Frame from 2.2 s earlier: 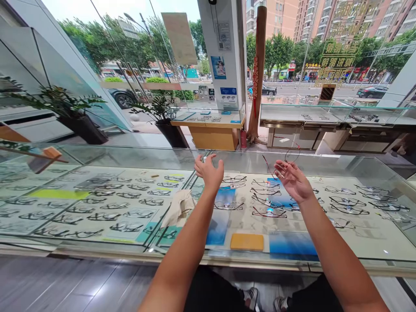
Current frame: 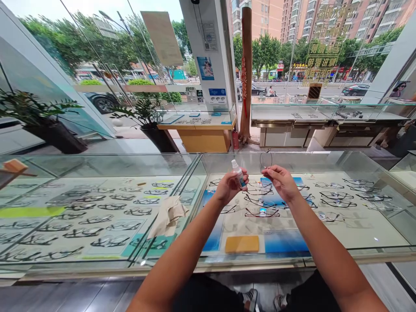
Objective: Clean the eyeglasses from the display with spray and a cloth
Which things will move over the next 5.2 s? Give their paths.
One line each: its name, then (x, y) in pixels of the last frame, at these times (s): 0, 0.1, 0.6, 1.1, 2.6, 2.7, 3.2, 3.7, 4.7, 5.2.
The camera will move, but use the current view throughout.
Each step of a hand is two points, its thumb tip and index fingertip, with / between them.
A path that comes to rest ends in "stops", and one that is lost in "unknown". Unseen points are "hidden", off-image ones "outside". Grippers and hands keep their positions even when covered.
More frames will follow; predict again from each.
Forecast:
thin red-framed eyeglasses: (266, 168) (262, 169) (252, 178) (250, 179) (261, 170) (262, 170) (260, 171) (260, 168) stops
small white spray bottle: (239, 174) (237, 177) (238, 179) (237, 178) (193, 171) (193, 170) (197, 170) stops
beige cleaning cloth: (167, 215) (167, 215) (167, 215) (167, 215) (167, 215) (167, 215) (167, 215) (167, 215) (172, 200) (219, 164)
left hand: (239, 170)/(244, 172) (231, 163)/(240, 177) (247, 174)/(240, 183) (244, 171)/(240, 178) (203, 163)/(201, 163) (204, 164)/(201, 164) (205, 167)/(201, 167) unknown
right hand: (267, 170)/(267, 171) (263, 172)/(264, 174) (251, 182)/(254, 185) (248, 184)/(252, 187) (260, 172)/(261, 175) (260, 172)/(261, 175) (259, 173)/(260, 175) (258, 172)/(260, 175) (261, 170)/(261, 172) (262, 168)/(263, 171)

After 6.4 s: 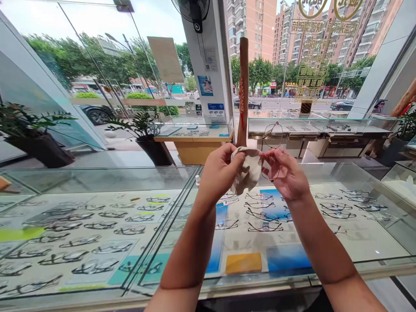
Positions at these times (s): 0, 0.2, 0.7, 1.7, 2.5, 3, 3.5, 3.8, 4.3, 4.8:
thin red-framed eyeglasses: (265, 156) (263, 153) (271, 150) (276, 146) (276, 145) (254, 136) (247, 131) (235, 134) (262, 151) (272, 150)
beige cleaning cloth: (246, 170) (248, 171) (264, 174) (263, 179) (269, 180) (260, 171) (259, 170) (257, 163) (258, 179) (262, 177)
left hand: (245, 153)/(238, 162) (248, 153)/(244, 162) (267, 158)/(261, 167) (269, 170)/(260, 168) (278, 168)/(267, 163) (262, 155)/(251, 159) (258, 152)/(244, 157) (261, 156)/(248, 155) (263, 170)/(257, 169) (273, 161)/(268, 167)
right hand: (275, 150)/(272, 153) (267, 150)/(268, 152) (268, 150)/(270, 153) (274, 148)/(273, 151) (275, 151)/(273, 152) (278, 156)/(272, 148) (279, 152)/(279, 154) (278, 161)/(278, 163) (263, 157)/(264, 160) (267, 152)/(268, 153)

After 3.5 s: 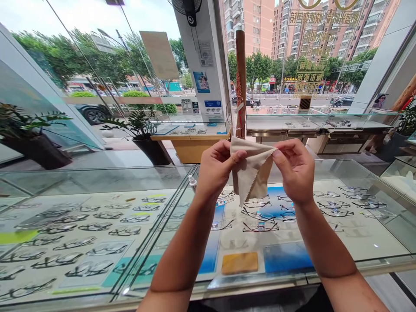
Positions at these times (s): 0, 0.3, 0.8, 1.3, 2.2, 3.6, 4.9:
thin red-framed eyeglasses: (238, 128) (225, 132) (255, 150) (265, 148) (265, 146) (269, 147) (250, 158)
beige cleaning cloth: (252, 169) (250, 162) (252, 178) (256, 176) (254, 175) (264, 183) (246, 171)
left hand: (249, 150)/(237, 155) (253, 155)/(240, 154) (257, 169)/(250, 169) (266, 160)/(262, 165) (259, 153)/(263, 157) (269, 161)/(269, 171) (252, 155)/(253, 151)
right hand: (272, 150)/(273, 152) (271, 159)/(271, 162) (256, 156)/(257, 159) (260, 150)/(262, 151) (262, 150)/(258, 155) (266, 149)/(263, 156) (253, 165)/(259, 173)

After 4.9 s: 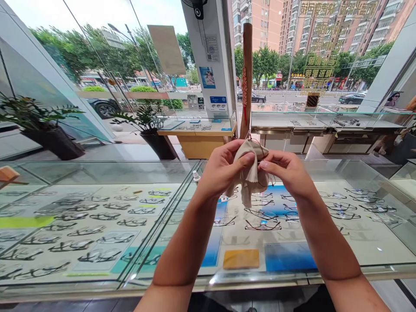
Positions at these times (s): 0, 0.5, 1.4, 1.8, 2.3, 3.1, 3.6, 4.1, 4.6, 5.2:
thin red-framed eyeglasses: (255, 156) (257, 161) (260, 161) (263, 161) (261, 172) (261, 169) (259, 167) (258, 164) (267, 154) (269, 162)
beige cleaning cloth: (251, 169) (249, 182) (252, 177) (253, 176) (248, 183) (252, 174) (247, 175) (247, 171) (221, 162) (234, 158)
left hand: (258, 153)/(258, 149) (256, 143)/(254, 158) (258, 145)/(257, 159) (266, 166)/(262, 156) (257, 146)/(253, 161) (260, 166)/(254, 163) (253, 154)/(251, 162) (241, 138)/(248, 151) (232, 135)/(234, 141) (268, 170)/(255, 138)
right hand: (258, 163)/(264, 171) (254, 173)/(261, 178) (257, 172)/(264, 178) (262, 167)/(273, 173) (256, 173)/(266, 180) (261, 169)/(271, 177) (259, 167)/(267, 176) (259, 160)/(262, 169) (272, 151)/(273, 158) (269, 164)/(274, 173)

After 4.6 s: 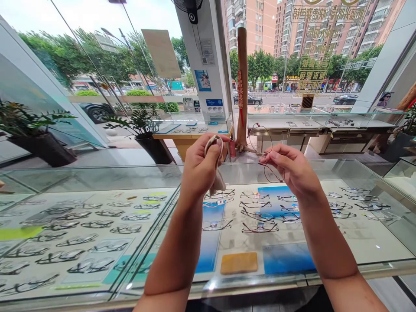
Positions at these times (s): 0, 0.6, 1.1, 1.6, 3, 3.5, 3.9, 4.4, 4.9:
thin red-framed eyeglasses: (261, 156) (263, 164) (250, 148) (249, 144) (253, 143) (251, 143) (249, 142) (248, 143) (253, 141)
beige cleaning cloth: (215, 165) (228, 160) (205, 160) (201, 159) (211, 156) (209, 158) (208, 159) (209, 158) (209, 153)
left hand: (225, 137)/(228, 143) (262, 171)/(248, 140) (243, 157)/(213, 135) (240, 153)/(214, 138) (242, 151)/(221, 141) (243, 151)/(221, 140) (245, 150)/(220, 138) (245, 151)/(219, 136) (243, 146)/(226, 137)
right hand: (266, 153)/(267, 159) (263, 165)/(268, 174) (272, 163)/(281, 138) (268, 156)/(276, 136) (274, 151)/(280, 134) (274, 149)/(278, 134) (272, 150)/(274, 136) (270, 151)/(271, 138) (275, 150)/(278, 135)

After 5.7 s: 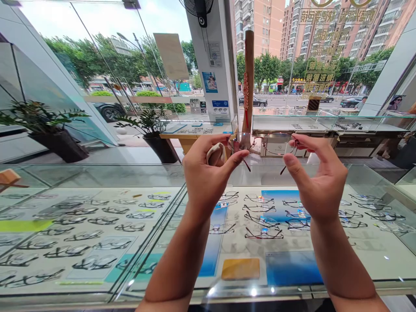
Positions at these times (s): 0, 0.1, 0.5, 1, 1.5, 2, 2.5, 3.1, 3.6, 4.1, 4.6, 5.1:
beige cleaning cloth: (216, 155) (214, 156) (214, 161) (218, 161) (220, 161) (221, 158) (220, 158) (218, 160) (217, 162) (217, 165) (218, 166) (218, 168)

